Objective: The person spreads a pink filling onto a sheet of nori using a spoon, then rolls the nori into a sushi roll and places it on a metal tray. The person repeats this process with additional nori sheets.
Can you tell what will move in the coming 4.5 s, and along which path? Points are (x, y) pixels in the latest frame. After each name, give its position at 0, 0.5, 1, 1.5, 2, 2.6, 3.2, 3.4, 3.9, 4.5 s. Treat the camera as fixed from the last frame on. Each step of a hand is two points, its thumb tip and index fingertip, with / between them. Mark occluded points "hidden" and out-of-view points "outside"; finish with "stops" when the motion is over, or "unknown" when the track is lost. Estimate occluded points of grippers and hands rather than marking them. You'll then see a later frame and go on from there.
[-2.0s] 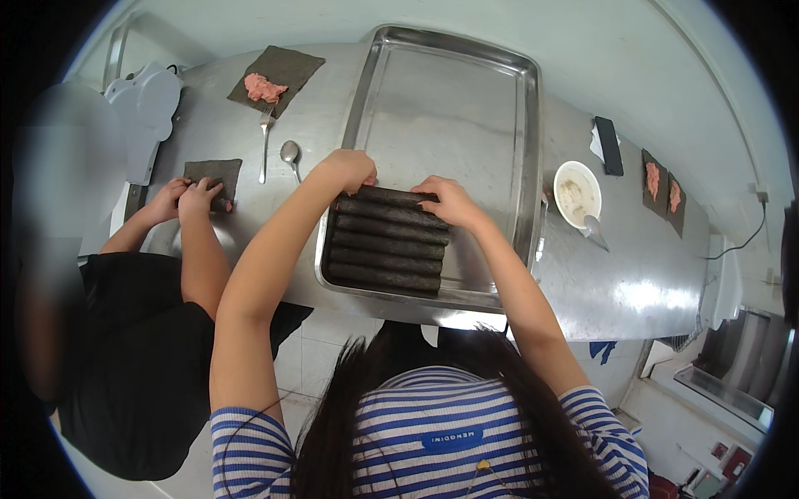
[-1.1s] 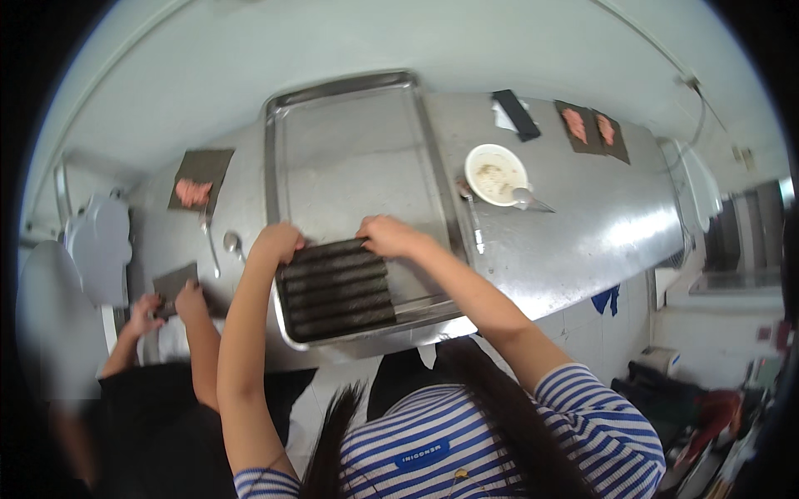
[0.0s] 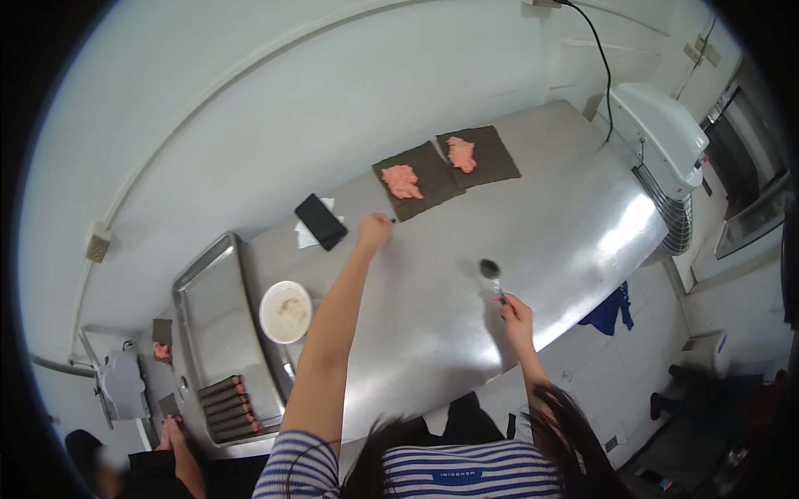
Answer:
metal spoon: (494, 279) (531, 292) (490, 224) (455, 242) (424, 341) (354, 370) (351, 349) stops
nori sheet with pink filling: (416, 181) (422, 178) (418, 231) (448, 262) (424, 357) (340, 401) (351, 381) stops
left hand: (390, 223)/(382, 219) (396, 192)/(395, 194) (383, 239)/(389, 236) (397, 242)/(428, 239) (382, 333)/(418, 323) (306, 401)/(330, 383) (342, 392)/(342, 378) (343, 402)/(318, 382) stops
right hand: (503, 305)/(494, 297) (529, 315)/(526, 308) (490, 244)/(480, 246) (464, 256)/(456, 259) (439, 351)/(433, 344) (375, 375)/(370, 376) (376, 347)/(368, 344) (375, 348)/(367, 341) (375, 354)/(366, 342) (385, 355)/(372, 344)

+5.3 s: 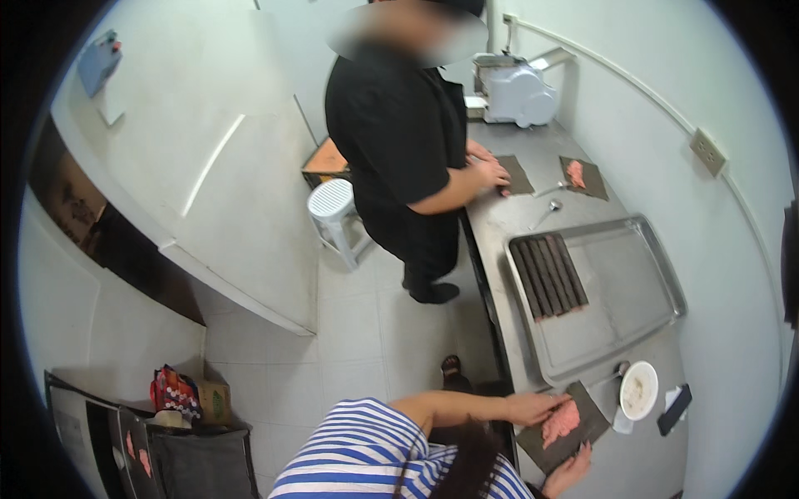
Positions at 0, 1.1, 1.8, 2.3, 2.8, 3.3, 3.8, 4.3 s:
metal spoon: (587, 433) hidden (584, 425) (583, 428) (582, 435) (574, 426) (564, 431) (569, 419)
left hand: (547, 413)/(565, 394) (541, 412)/(561, 389) (539, 410)/(560, 389) (542, 411)/(562, 390) (529, 412)/(555, 392) (525, 417)/(551, 392) (523, 423)/(551, 396) (522, 424)/(551, 396)

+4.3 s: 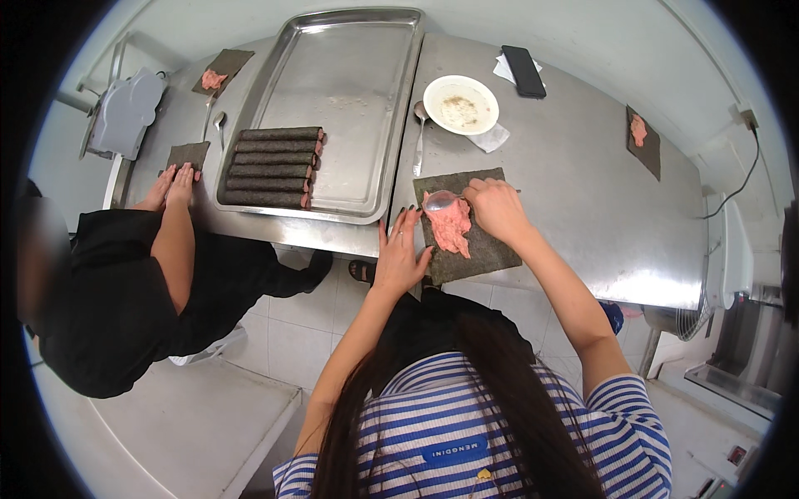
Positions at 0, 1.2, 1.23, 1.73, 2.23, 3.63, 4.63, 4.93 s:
metal spoon: (452, 198) (461, 203) (461, 201) (461, 192) (460, 231) (462, 229) (443, 204) (443, 190)
right hand: (475, 203)/(473, 202) (489, 211)/(481, 204) (488, 209)/(479, 203) (491, 200)/(486, 196) (486, 241)/(483, 237) (487, 248)/(479, 228) (464, 211)/(461, 203) (462, 200)/(460, 191)

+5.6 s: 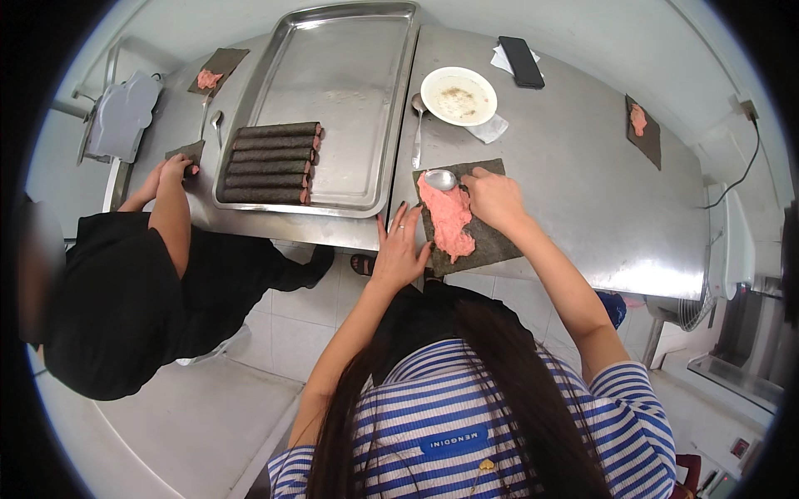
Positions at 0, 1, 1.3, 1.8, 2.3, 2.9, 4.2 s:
metal spoon: (453, 182) (457, 180) (466, 167) (443, 172) (465, 160) (461, 185) (479, 251)
right hand: (470, 192)/(469, 185) (482, 187)/(474, 178) (488, 177)/(485, 172) (467, 183)/(458, 177) (488, 170)/(478, 162) (486, 192)/(475, 182) (504, 269)/(500, 260)

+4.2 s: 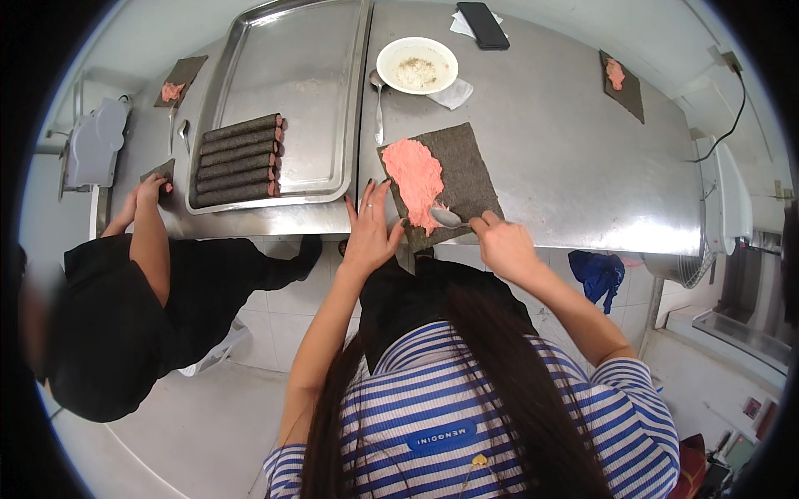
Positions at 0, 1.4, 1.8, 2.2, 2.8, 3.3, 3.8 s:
metal spoon: (457, 221) (451, 214) (441, 227) (448, 241) (442, 237) (453, 232) (440, 214)
right hand: (485, 237)/(480, 228) (481, 223)/(476, 215) (467, 242)/(468, 235) (473, 247)/(471, 241) (470, 243)/(459, 232) (485, 236)/(472, 226) (464, 221)/(457, 210)

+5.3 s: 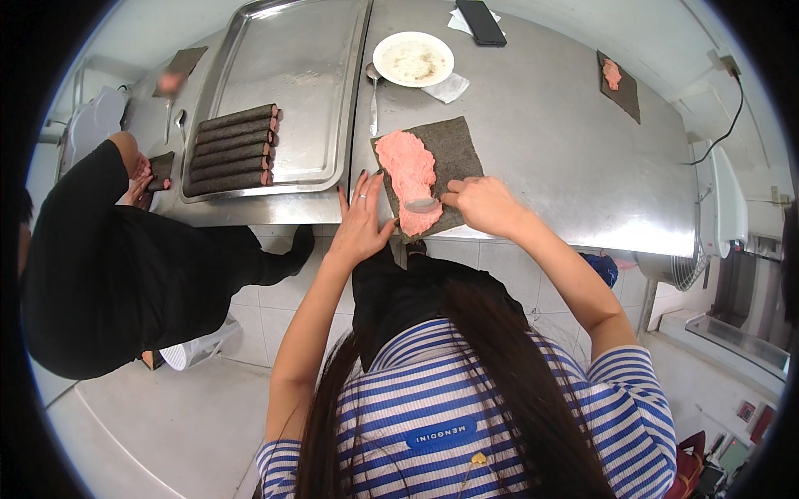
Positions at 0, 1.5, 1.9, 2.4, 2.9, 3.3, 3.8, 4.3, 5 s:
metal spoon: (434, 203) (416, 173) (406, 143) (413, 134) (431, 133) (428, 174) (429, 130) (426, 179) (432, 208)
right hand: (462, 207)/(450, 202) (441, 172)/(430, 172) (431, 147)/(420, 143) (431, 142)/(437, 141) (454, 136)/(444, 132) (455, 166)/(444, 166) (453, 131)/(447, 131) (460, 185)/(444, 184) (460, 205)/(444, 203)

